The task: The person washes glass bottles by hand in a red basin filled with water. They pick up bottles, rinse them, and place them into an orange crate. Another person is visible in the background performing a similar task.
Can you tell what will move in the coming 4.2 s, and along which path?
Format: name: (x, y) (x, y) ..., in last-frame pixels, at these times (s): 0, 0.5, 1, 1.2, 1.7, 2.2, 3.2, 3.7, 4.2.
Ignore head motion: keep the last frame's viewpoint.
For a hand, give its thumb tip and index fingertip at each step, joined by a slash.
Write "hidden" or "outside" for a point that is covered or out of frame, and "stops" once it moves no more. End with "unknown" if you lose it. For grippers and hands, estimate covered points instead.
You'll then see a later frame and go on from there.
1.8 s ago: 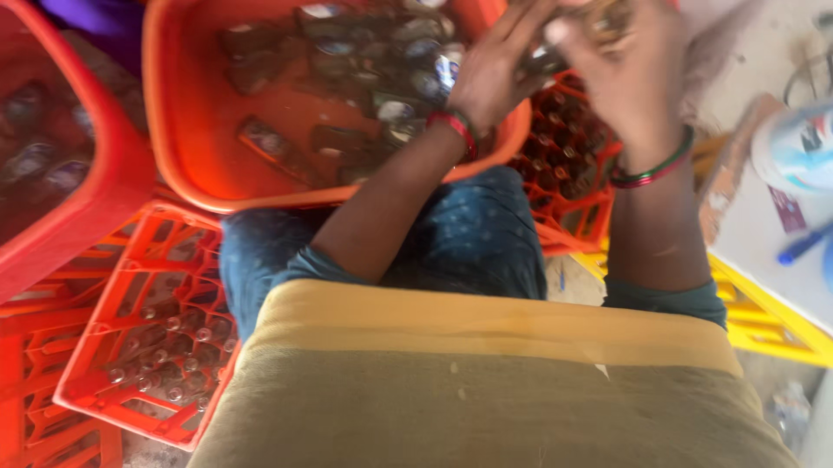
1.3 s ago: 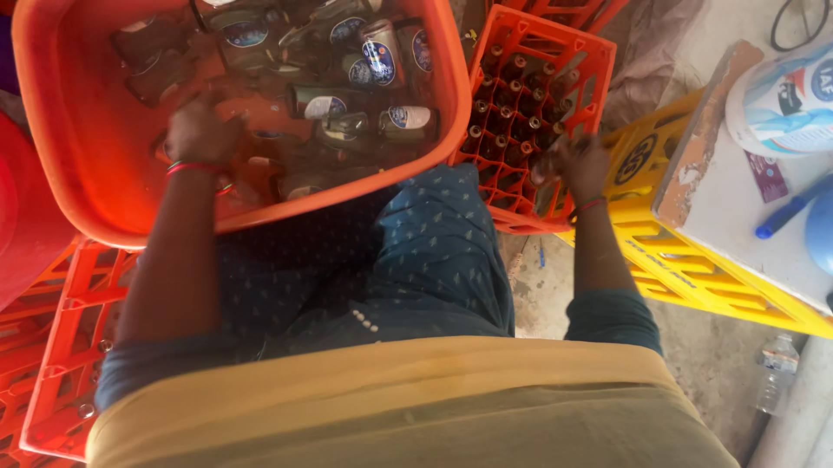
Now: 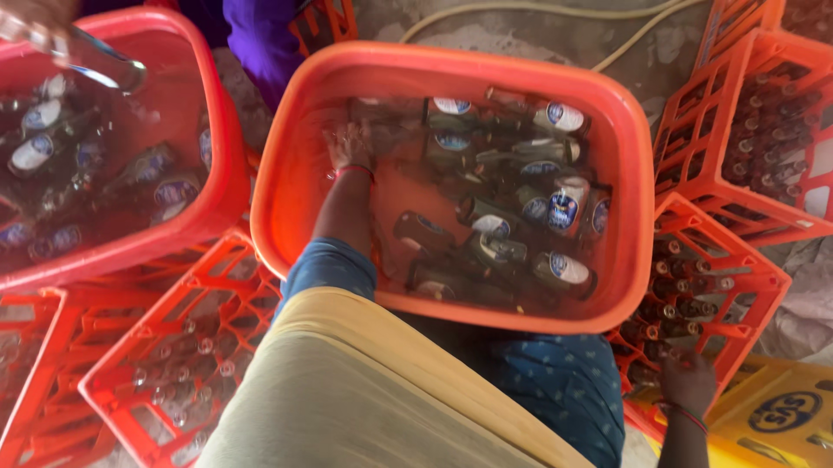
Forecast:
glass bottle with blue and white label: (371, 138) (388, 139) (454, 137) (462, 155) (515, 176) (518, 180) (498, 182) (527, 188) (536, 181)
left hand: (371, 163)/(362, 124) (391, 164)/(365, 142) (471, 199)/(438, 153) (468, 180)/(436, 127) (450, 156)/(450, 149) (452, 169)/(459, 165) (463, 170)/(459, 162) (467, 172)/(462, 164) (468, 163)/(474, 157)
right hand: (662, 347)/(675, 348) (645, 249)/(648, 243) (454, 214)/(478, 169) (459, 216)/(483, 171) (559, 166)/(556, 170) (574, 162)/(530, 176) (563, 175)/(562, 176) (570, 166)/(548, 184) (584, 159)/(551, 172)

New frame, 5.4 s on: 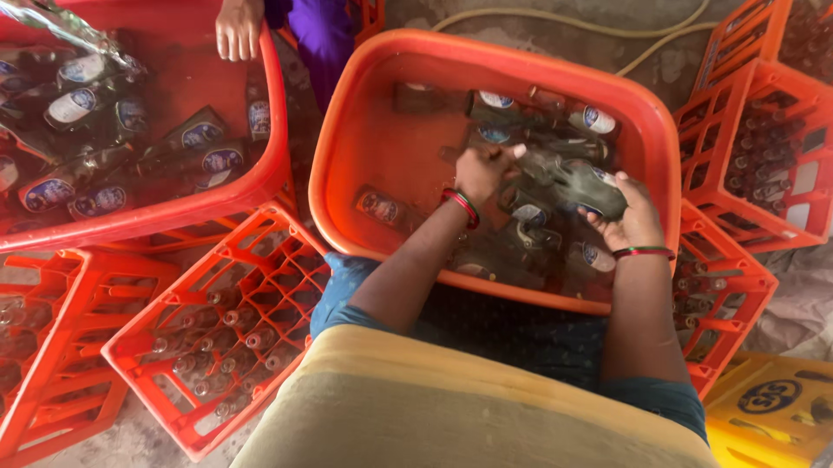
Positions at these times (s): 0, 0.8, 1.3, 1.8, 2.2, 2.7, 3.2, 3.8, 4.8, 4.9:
glass bottle with blue and white label: (570, 181) (536, 170) (525, 174) (523, 171) (521, 171) (524, 170) (524, 168) (529, 164) (535, 157) (534, 158)
left hand: (515, 151)/(510, 161) (491, 135)/(495, 128) (475, 122)/(490, 142) (478, 131)/(489, 140) (474, 130)/(488, 139) (473, 136)/(482, 134) (476, 137)/(480, 132) (479, 133)/(487, 141) (482, 132)/(497, 140) (483, 132)/(499, 143)
right hand: (617, 172)/(610, 173) (594, 170)/(555, 185) (580, 171)/(545, 183) (586, 172)/(544, 178) (591, 163)/(546, 174) (592, 161)/(546, 176) (579, 168)/(556, 176) (579, 166)/(570, 171) (579, 164)/(571, 161) (580, 162)/(573, 161)

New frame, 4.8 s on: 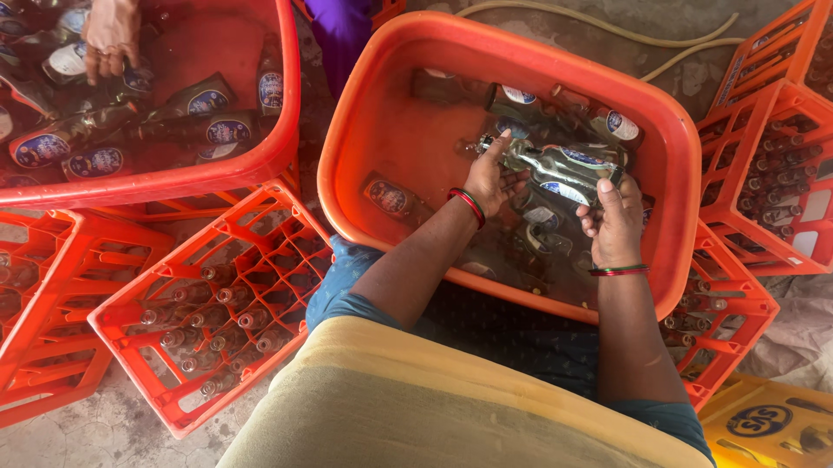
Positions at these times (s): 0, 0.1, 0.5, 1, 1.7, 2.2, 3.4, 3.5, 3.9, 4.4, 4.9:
glass bottle with blue and white label: (557, 164) (557, 165) (566, 170) (567, 175) (490, 135) (469, 128) (534, 168) (550, 164) (570, 175) (587, 170) (593, 177)
left hand: (503, 133)/(517, 143) (505, 133)/(518, 145) (509, 138)/(523, 151) (513, 141)/(526, 154) (450, 114)/(451, 121) (433, 122)/(419, 137) (556, 128)/(551, 118) (564, 139)/(560, 125) (521, 151)/(531, 155) (514, 150)/(532, 169) (521, 157)/(544, 179)
right hand: (606, 177)/(596, 172) (607, 175)/(598, 173) (609, 177)/(608, 175) (595, 187)/(609, 181) (531, 133)/(533, 128) (501, 118)/(499, 120) (557, 179)/(527, 187) (584, 178)/(558, 178) (633, 192)/(621, 189) (634, 186)/(661, 162) (631, 189)/(671, 164)

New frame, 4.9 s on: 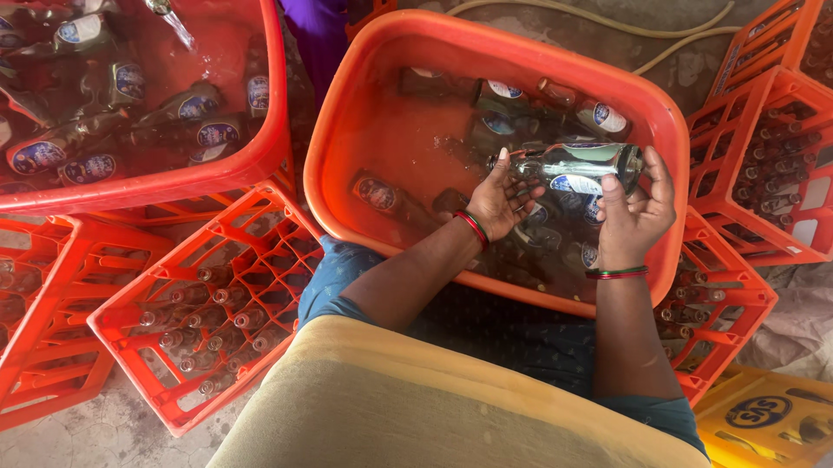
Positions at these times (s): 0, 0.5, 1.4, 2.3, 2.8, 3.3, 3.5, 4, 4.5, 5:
glass bottle with blue and white label: (573, 166) (575, 169) (768, 307) (620, 352) hidden hidden hidden hidden hidden hidden
glass bottle with blue and white label: (435, 85) (435, 85) (435, 85) (435, 85) (424, 105) (423, 112) (451, 104) (524, 135) (530, 168) (541, 185)
left hand: (501, 149)/(527, 171) (500, 150)/(529, 177) (732, 315)/(782, 263) (391, 117)/(391, 104) (420, 103)/(416, 85) (410, 131)/(387, 100) (439, 145)/(409, 104) (531, 187)/(515, 143) (490, 141)/(481, 135) (494, 159)/(499, 160)
right hand: (607, 177)/(647, 150) (598, 186)/(644, 158) (750, 304)/(789, 291) (602, 346)/(622, 338) (660, 366)/(671, 373) (706, 326)/(708, 324) (709, 279)/(714, 270) (516, 199)/(542, 153) (580, 175)/(588, 167) (612, 181)/(598, 187)

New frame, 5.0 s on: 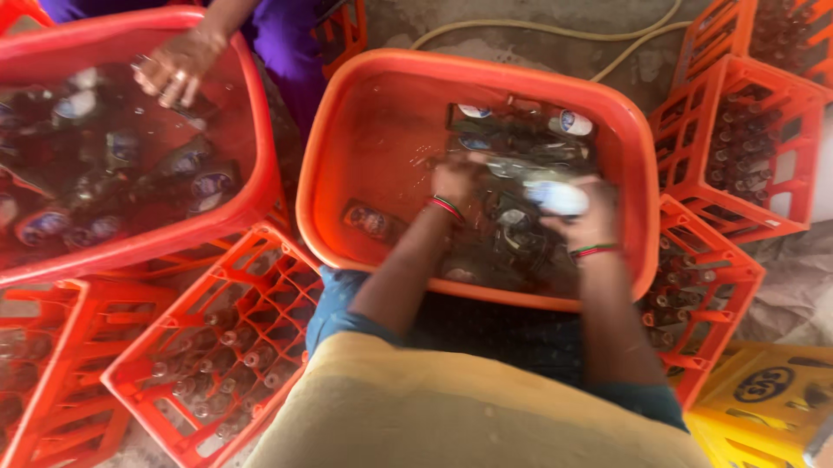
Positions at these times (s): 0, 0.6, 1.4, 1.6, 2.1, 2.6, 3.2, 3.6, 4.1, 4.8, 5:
glass bottle with blue and white label: (536, 185) (531, 183) (532, 186) (542, 189) (561, 185) (571, 184) (555, 178) (554, 173) (532, 179) (539, 170) (527, 176)
left hand: (487, 164)/(493, 165) (492, 163)/(493, 165) (494, 164)/(496, 162) (491, 167)/(490, 167) (503, 156)/(507, 158) (508, 166)/(508, 158) (494, 160)/(493, 157) (480, 154)/(489, 149) (466, 152)/(476, 156) (484, 131)/(481, 135) (485, 133)/(487, 121)
right hand: (605, 172)/(592, 179) (613, 169)/(584, 183) (608, 169)/(591, 174) (600, 171)/(587, 180) (613, 172)/(599, 177) (620, 171)/(597, 183) (611, 171)/(608, 173) (603, 165)/(590, 169) (599, 173)/(589, 170) (589, 171)/(572, 176) (573, 169)/(536, 185)

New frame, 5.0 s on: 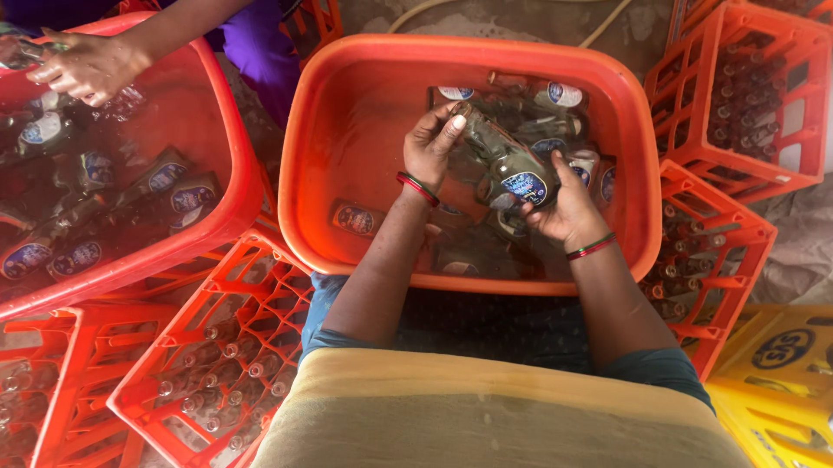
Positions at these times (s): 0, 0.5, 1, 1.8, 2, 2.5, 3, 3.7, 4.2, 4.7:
glass bottle with blue and white label: (508, 161) (509, 148) (534, 135) (535, 140) (535, 138) (534, 137) (535, 133) (537, 133) (541, 134) (527, 130)
left hand: (461, 119)/(462, 105) (439, 116)/(450, 107) (451, 124)/(462, 125) (457, 132)/(469, 142) (456, 131)/(467, 143) (456, 130)/(467, 141) (456, 130)/(474, 138) (456, 131)/(469, 139) (427, 129)/(481, 137) (456, 119)/(446, 110)
right hand: (558, 150)/(521, 169) (562, 146)/(537, 153) (570, 147)/(591, 124) (580, 143)/(590, 123) (581, 142)/(589, 124) (584, 140)/(582, 125) (571, 144)/(587, 121) (573, 145)/(587, 121) (595, 137)/(594, 120) (596, 136)/(567, 138)

